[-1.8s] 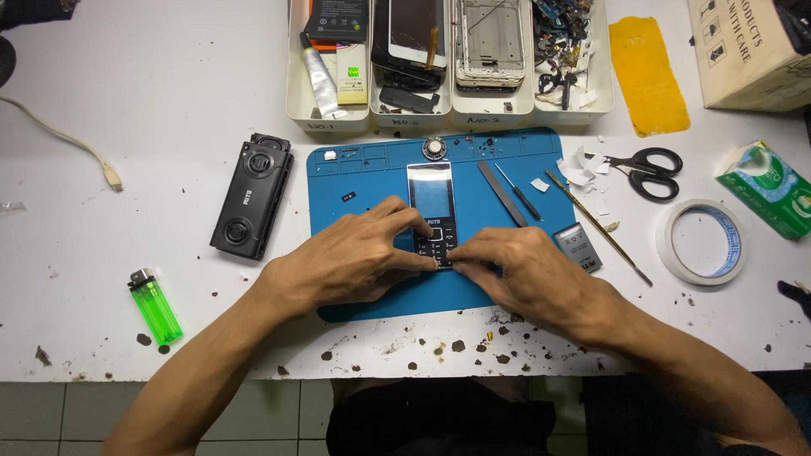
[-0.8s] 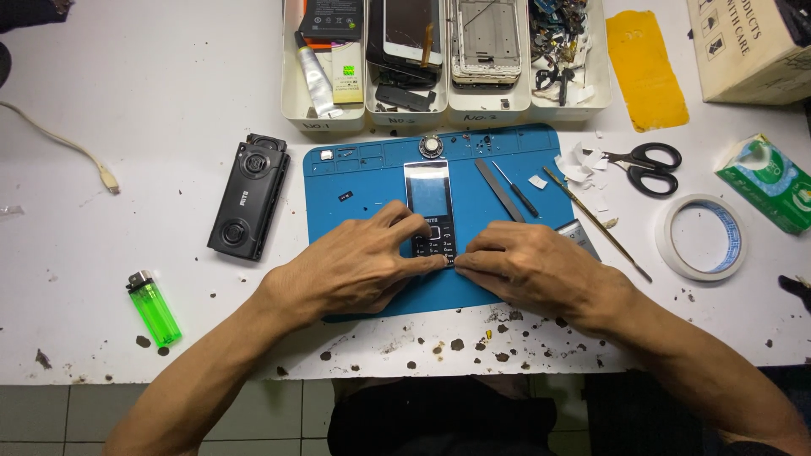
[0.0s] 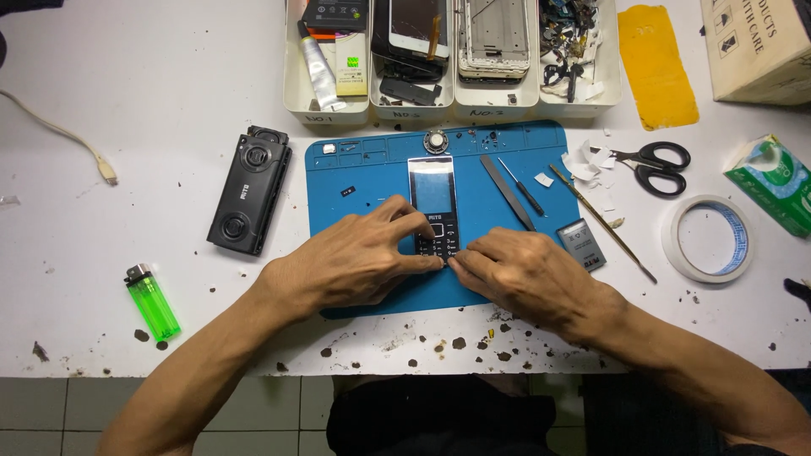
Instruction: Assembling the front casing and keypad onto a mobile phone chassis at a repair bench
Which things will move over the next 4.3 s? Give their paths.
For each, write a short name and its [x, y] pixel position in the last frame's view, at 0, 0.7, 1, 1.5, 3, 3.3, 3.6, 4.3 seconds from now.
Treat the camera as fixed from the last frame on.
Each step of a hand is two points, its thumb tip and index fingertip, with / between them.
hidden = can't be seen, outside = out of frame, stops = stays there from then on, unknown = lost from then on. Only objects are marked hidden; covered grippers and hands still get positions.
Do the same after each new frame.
black phone front casing with keypad: [435, 212] [435, 212] [434, 212] [435, 213] [436, 216] [436, 216] [438, 207] [436, 186]
left hand: [407, 267]/[433, 269] [413, 267]/[433, 268] [414, 267]/[428, 267] [411, 271]/[441, 264] [400, 194]/[364, 234] [397, 179]/[379, 205] [409, 201]/[389, 159] [418, 217]/[428, 181]
right hand: [460, 265]/[463, 262] [468, 267]/[460, 268] [459, 271]/[457, 267] [471, 286]/[456, 270] [458, 282]/[448, 155] [454, 281]/[434, 143] [464, 268]/[453, 135] [450, 247]/[441, 226]

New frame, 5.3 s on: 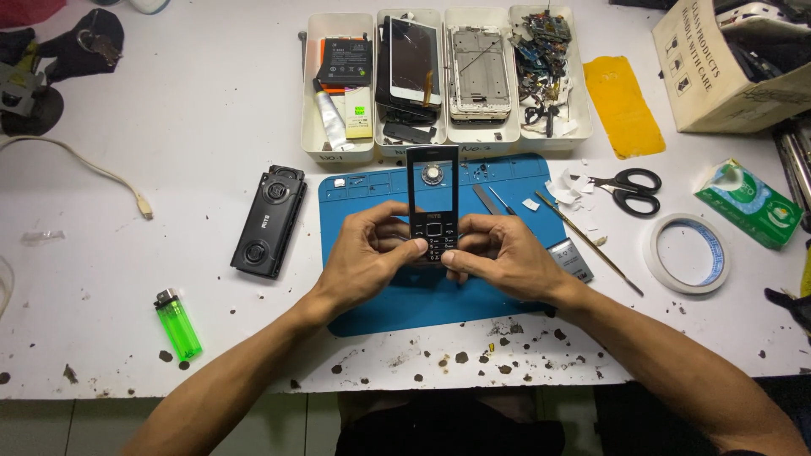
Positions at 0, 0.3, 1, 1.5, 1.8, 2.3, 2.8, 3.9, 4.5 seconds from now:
black phone front casing with keypad: [433, 208] [434, 210] [438, 219] [440, 223] [442, 225] [440, 217] [439, 208] [430, 199] [434, 203]
left hand: [424, 246]/[430, 216] [421, 246]/[428, 220] [427, 246]/[434, 234] [431, 247]/[434, 236] [432, 251]/[433, 236] [432, 242]/[432, 223] [433, 247]/[436, 216] [426, 233]/[431, 203] [424, 235]/[435, 211]
right hand: [444, 260]/[442, 254] [443, 245]/[449, 262] [448, 244]/[457, 268] [452, 250]/[448, 247] [453, 251]/[457, 255] [442, 267]/[441, 260] [437, 263]/[441, 261] [449, 257]/[432, 239] [458, 256]/[442, 237]

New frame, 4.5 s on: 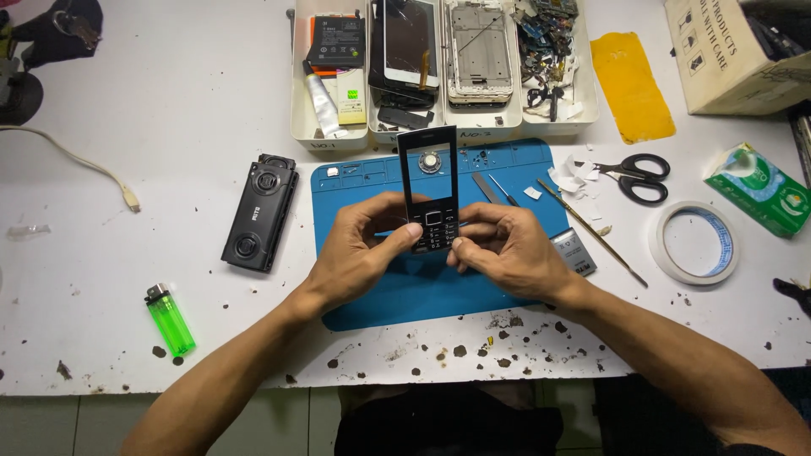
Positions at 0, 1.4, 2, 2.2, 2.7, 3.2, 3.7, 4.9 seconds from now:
black phone front casing with keypad: [431, 193] [437, 200] [436, 202] [439, 204] [436, 214] [447, 227] [447, 228] [446, 218]
left hand: [420, 227]/[432, 202] [428, 245]/[437, 239] [431, 241]/[431, 253] [429, 236]/[428, 254] [430, 237]/[427, 256] [437, 245]/[429, 267] [436, 248]/[424, 267] [438, 246]/[437, 252]
right hand: [456, 247]/[440, 227] [453, 249]/[442, 246] [446, 236]/[450, 261] [451, 239]/[449, 258] [452, 241]/[460, 266] [457, 249]/[456, 272] [449, 247]/[447, 259] [446, 243]/[441, 242]

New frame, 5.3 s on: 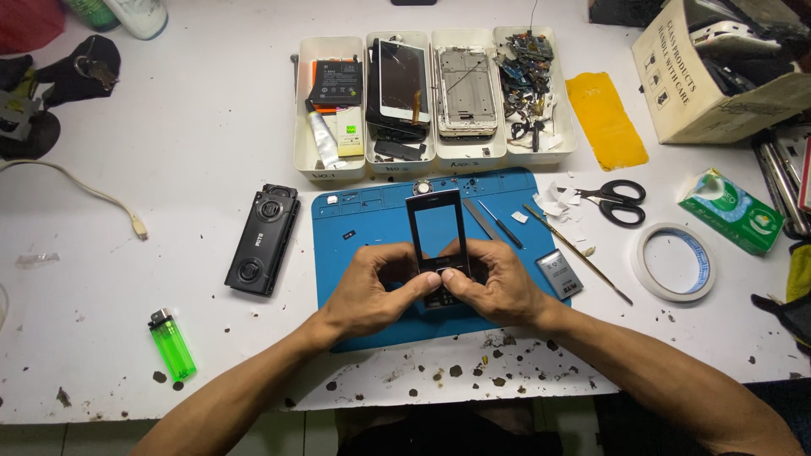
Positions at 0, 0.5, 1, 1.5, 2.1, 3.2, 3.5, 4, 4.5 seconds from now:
black phone front casing with keypad: [440, 250] [442, 250] [430, 235] [427, 240] [428, 237] [424, 222] [426, 223] [425, 226] [426, 233]
left hand: [441, 277]/[433, 287] [439, 275]/[432, 286] [427, 260]/[430, 264] [424, 261]/[428, 262] [421, 260]/[434, 262] [410, 251]/[426, 235] [409, 252]/[424, 236] [405, 248]/[409, 239] [412, 246]/[414, 238]
right hand: [442, 268]/[436, 272] [438, 269]/[430, 271] [440, 259]/[433, 261] [439, 264]/[436, 266] [444, 255]/[449, 269] [450, 269]/[431, 248] [452, 268]/[435, 249] [448, 261]/[436, 260] [449, 246]/[437, 266]

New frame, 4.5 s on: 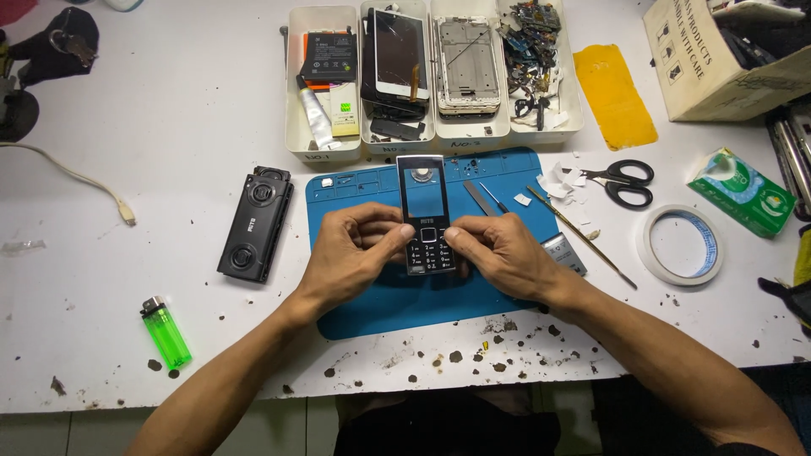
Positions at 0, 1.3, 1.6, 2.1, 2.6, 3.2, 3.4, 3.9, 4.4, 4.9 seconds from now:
black phone front casing with keypad: [426, 215] [421, 216] [424, 214] [424, 216] [418, 213] [406, 200] [404, 205] [405, 236] [404, 239] [407, 250]
left hand: [411, 230]/[413, 221] [414, 234]/[411, 225] [420, 243]/[416, 218] [423, 252]/[416, 218] [425, 252]/[415, 223] [393, 217]/[379, 193] [393, 229]/[374, 171] [411, 256]/[412, 216] [404, 260]/[419, 230] [409, 274]/[412, 246]
right hand: [449, 229]/[437, 250] [448, 244]/[436, 236] [445, 246]/[438, 237] [447, 257]/[441, 242] [440, 259]/[435, 241] [459, 227]/[441, 203] [462, 221]/[447, 190] [466, 226]/[445, 204] [455, 268]/[444, 211] [451, 270]/[442, 224]

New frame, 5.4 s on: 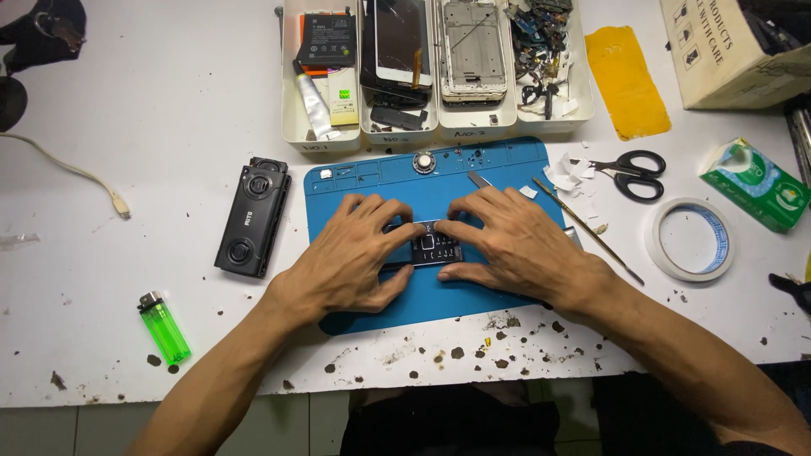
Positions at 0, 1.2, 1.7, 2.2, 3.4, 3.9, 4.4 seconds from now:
left hand: [409, 267]/[418, 239] [408, 254]/[408, 227] [335, 166]/[331, 171] [334, 211]/[348, 198] [397, 244]/[388, 201] [411, 269]/[421, 224] [410, 262]/[425, 223]
right hand: [438, 271]/[440, 228] [489, 208]/[498, 207] [519, 163]/[513, 175] [507, 171]/[502, 162] [466, 239]/[472, 207] [458, 268]/[447, 222] [460, 234]/[444, 210]

